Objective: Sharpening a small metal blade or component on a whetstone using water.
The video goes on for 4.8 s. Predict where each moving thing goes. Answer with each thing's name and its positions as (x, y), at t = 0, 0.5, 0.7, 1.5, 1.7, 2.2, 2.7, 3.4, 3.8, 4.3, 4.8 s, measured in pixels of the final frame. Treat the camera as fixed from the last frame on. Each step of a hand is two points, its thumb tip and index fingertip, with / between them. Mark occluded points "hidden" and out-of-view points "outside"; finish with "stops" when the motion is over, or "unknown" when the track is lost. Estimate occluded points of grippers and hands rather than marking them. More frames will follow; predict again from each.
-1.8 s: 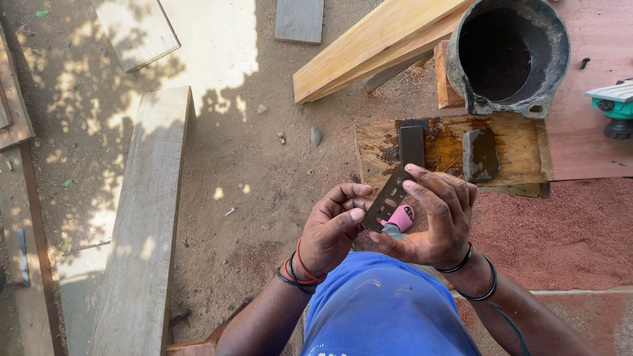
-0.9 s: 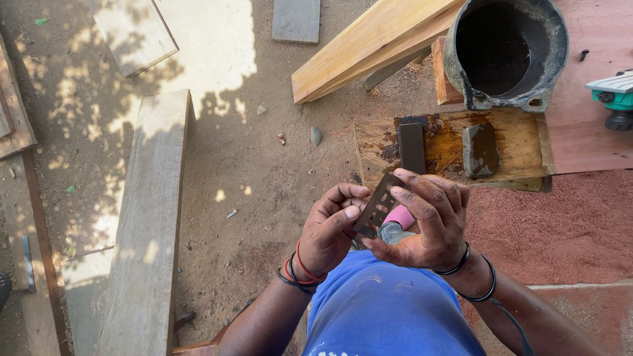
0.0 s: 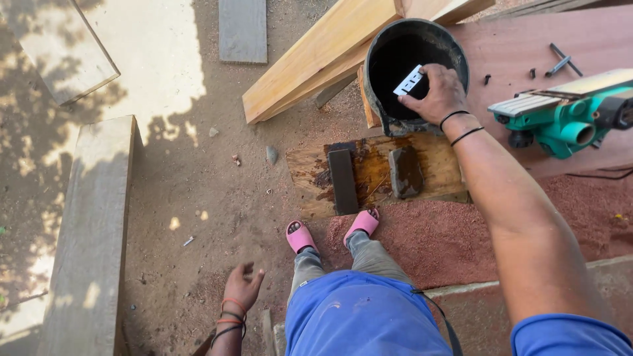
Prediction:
slotted metal planer blade: (408, 82) (391, 87) (408, 80) (409, 178) (405, 180) (412, 186) (418, 188) (411, 184) (409, 167) (421, 190) (403, 163)
left hand: (263, 270)/(251, 264) (308, 306)/(302, 308) (302, 278)/(294, 278) (266, 273)/(258, 271) (268, 275)/(260, 270) (403, 203)/(391, 187) (403, 202)/(394, 185) stops
right hand: (402, 99)/(422, 70) (390, 104)/(397, 70) (405, 92)/(410, 75) (400, 161)/(422, 190) (400, 165)/(426, 173) (419, 191)/(407, 173) (428, 195)/(413, 174) (421, 195)/(410, 174) (422, 178)/(411, 157) (429, 191)/(419, 170) (416, 175)/(403, 156)

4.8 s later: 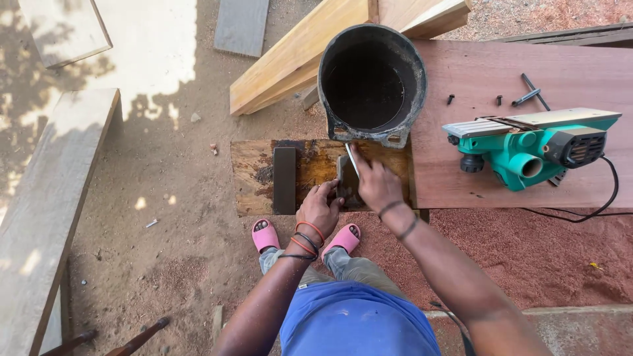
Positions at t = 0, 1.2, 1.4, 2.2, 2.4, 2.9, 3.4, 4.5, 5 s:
slotted metal planer blade: (353, 160) (363, 196) (357, 168) (363, 191) (358, 171) (363, 195) (358, 178) (350, 161) (358, 178)
right hand: (364, 175)/(353, 153) (373, 200)/(362, 176) (369, 180)/(360, 155) (374, 200)/(365, 174) (370, 184)/(361, 160) (373, 203)/(362, 176) (373, 192)/(358, 167) (368, 180)/(353, 155) (372, 193)/(358, 166)

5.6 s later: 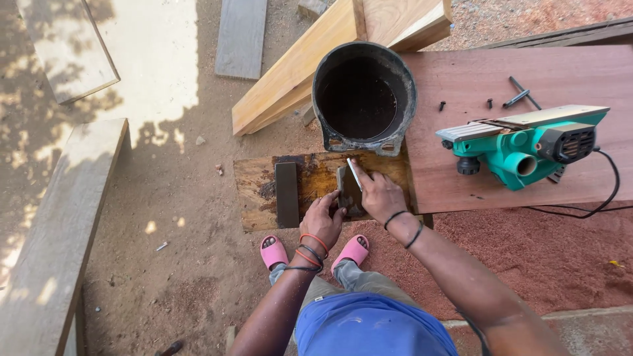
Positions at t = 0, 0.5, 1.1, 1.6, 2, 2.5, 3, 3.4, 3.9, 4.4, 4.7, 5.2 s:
slotted metal planer blade: (355, 174) (366, 214) (359, 191) (363, 199) (355, 182) (355, 187) (355, 194) (353, 181) (352, 184) (364, 203) (366, 210) (368, 192)
right hand: (367, 187)/(354, 163) (375, 215)/(362, 194) (371, 197)/(357, 176) (374, 214)/(361, 190) (371, 194)/(354, 171) (368, 195)/(352, 174) (370, 206)/(351, 184) (366, 194)/(350, 172) (367, 195)/(350, 173) (379, 214)/(363, 191) (379, 216)/(363, 192) (378, 198)/(374, 190)

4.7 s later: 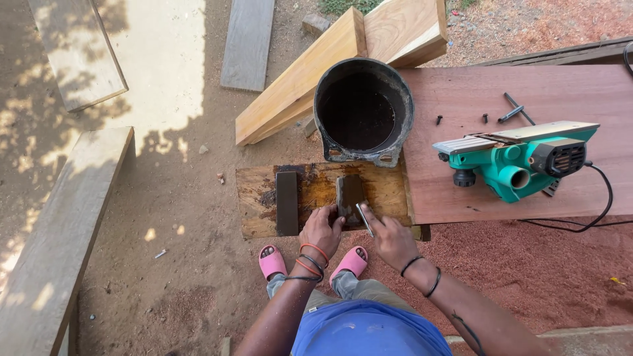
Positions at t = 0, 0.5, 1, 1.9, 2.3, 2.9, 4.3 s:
slotted metal planer blade: (364, 220) (366, 202) (366, 230) (352, 203) (347, 213) (353, 113) (341, 219)
left hand: (342, 219)/(334, 208) (353, 211)/(331, 194) (364, 237)/(364, 231) (304, 271)/(303, 253) (304, 280)/(304, 260) (276, 319)/(270, 312) (254, 299)/(251, 296)
right hand: (377, 225)/(361, 201) (376, 208)/(372, 200) (380, 233)/(367, 225) (346, 217)/(357, 197) (341, 228)/(349, 206) (351, 124)/(359, 98) (334, 239)/(344, 219)

